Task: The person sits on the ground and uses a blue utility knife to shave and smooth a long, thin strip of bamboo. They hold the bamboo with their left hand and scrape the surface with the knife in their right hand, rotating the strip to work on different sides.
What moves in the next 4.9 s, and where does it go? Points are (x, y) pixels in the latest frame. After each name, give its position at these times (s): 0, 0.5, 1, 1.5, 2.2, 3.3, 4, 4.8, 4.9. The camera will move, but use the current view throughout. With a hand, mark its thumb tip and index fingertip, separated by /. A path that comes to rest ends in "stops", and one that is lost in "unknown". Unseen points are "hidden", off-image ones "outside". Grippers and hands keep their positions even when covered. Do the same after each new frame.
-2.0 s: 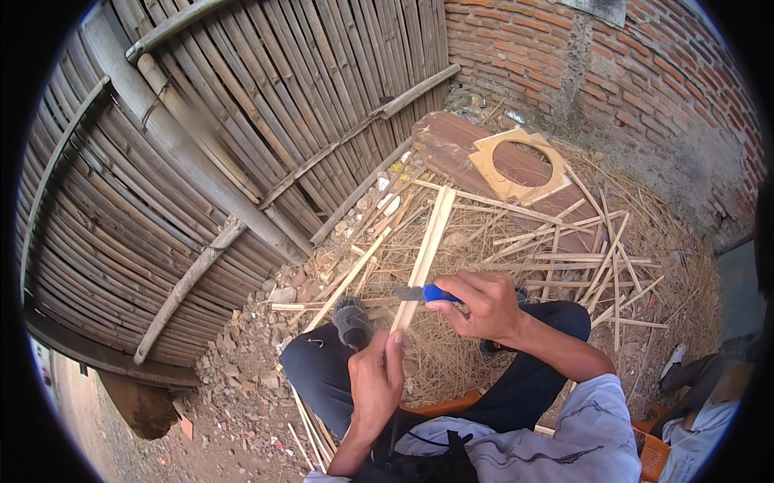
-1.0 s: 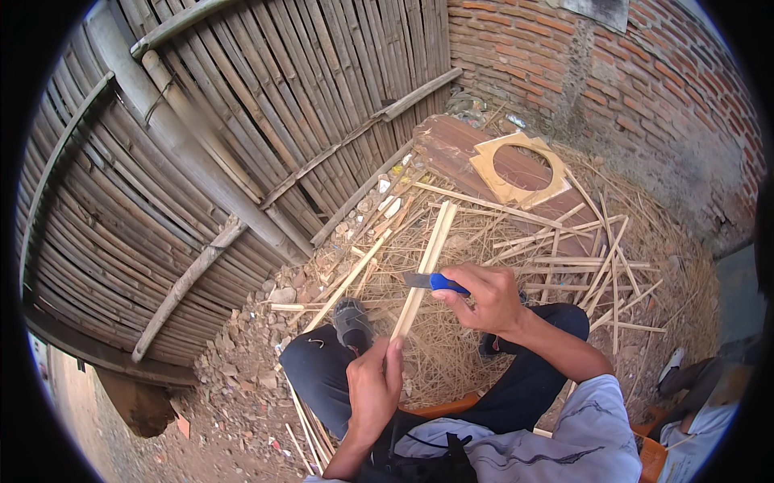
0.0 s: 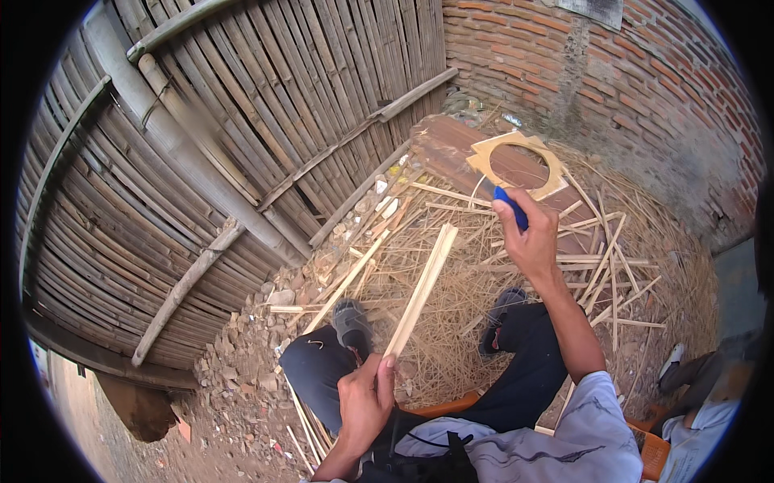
blue utility knife: (505, 199) (440, 281) (448, 273) (471, 251) (512, 199) (516, 195) (477, 234) (443, 277) (443, 275)
long thin bamboo strip: (418, 296) (418, 274) (428, 273) (419, 285) (435, 296) (429, 296) (399, 286) (420, 265) (421, 264)
left hand: (389, 358)/(391, 366) (393, 340)/(395, 339) (402, 341)/(401, 327) (396, 350)/(395, 336) (404, 361)/(401, 342) (398, 355)/(393, 338) (372, 315)/(380, 323) (390, 322)/(404, 341) (390, 322)/(403, 342)
right hand: (496, 207)/(504, 200) (435, 294)/(442, 272) (448, 278)/(453, 260) (463, 259)/(471, 243) (498, 214)/(506, 207) (504, 204)/(507, 200) (463, 242)/(475, 216) (439, 289)/(445, 271) (441, 285)/(448, 267)

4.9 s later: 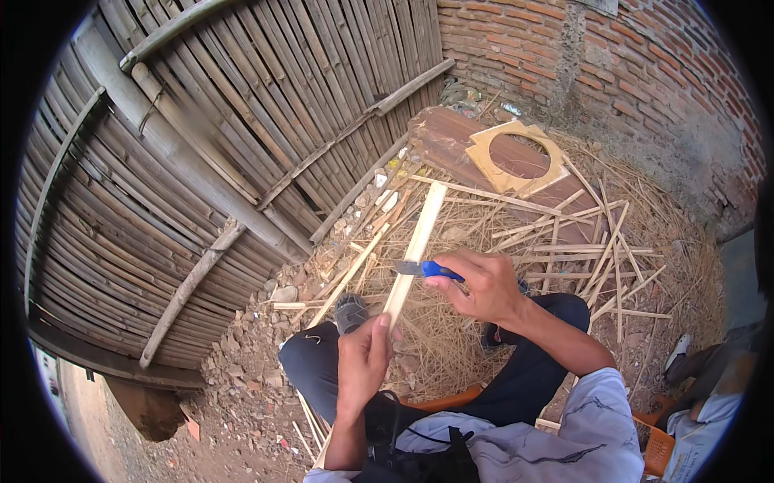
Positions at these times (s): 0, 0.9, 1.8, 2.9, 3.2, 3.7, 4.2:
blue utility knife: (433, 269) (419, 287) (450, 237) (419, 283) (462, 217) (416, 283) (487, 203)
long thin bamboo strip: (411, 258) (405, 268) (400, 286) (407, 262) (407, 279) (405, 265) (401, 289)
left hand: (382, 318)/(397, 337) (374, 322)/(386, 353) (370, 336)/(381, 366) (387, 321)/(393, 338) (383, 335)/(391, 356) (389, 325)/(391, 334) (384, 342)/(387, 355)
right hand: (431, 279)/(438, 261) (416, 300)/(420, 279) (444, 248)/(451, 231) (417, 296)/(422, 277) (454, 233)/(461, 219) (417, 295)/(421, 278) (473, 213)/(479, 203)

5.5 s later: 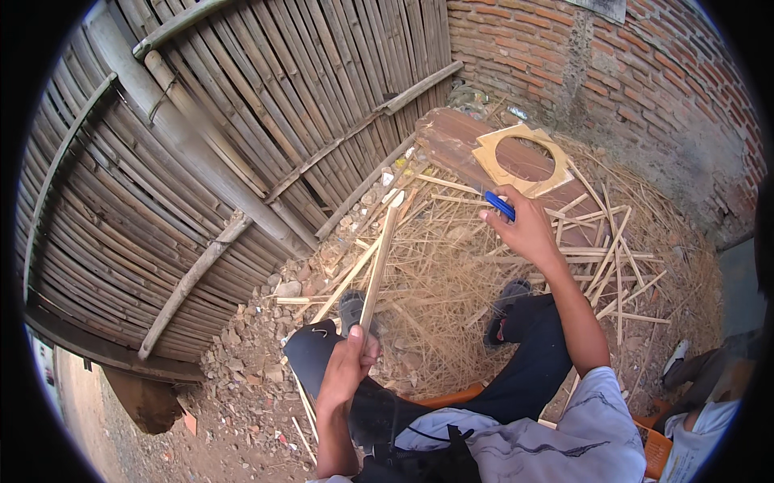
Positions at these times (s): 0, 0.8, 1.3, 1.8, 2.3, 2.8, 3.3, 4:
blue utility knife: (496, 202) (491, 245) (481, 272) (485, 215) (435, 281) (425, 295) (462, 242) (434, 274)
long thin bamboo strip: (376, 275) (425, 269) (419, 266) (417, 262) (408, 253) (417, 252) (415, 276) (417, 259)
left hand: (353, 324)/(374, 356) (393, 310)/(407, 328) (389, 309)/(402, 330) (396, 317)/(407, 340) (394, 309)/(400, 333) (405, 312)/(404, 318) (398, 329)/(401, 347) (399, 318)/(402, 345)
right hand: (485, 211)/(495, 197) (486, 252)/(490, 244) (479, 284)/(487, 276) (477, 224)/(484, 222) (433, 291)/(437, 271) (423, 309)/(426, 288) (457, 252)/(462, 235) (435, 278)/(441, 259)

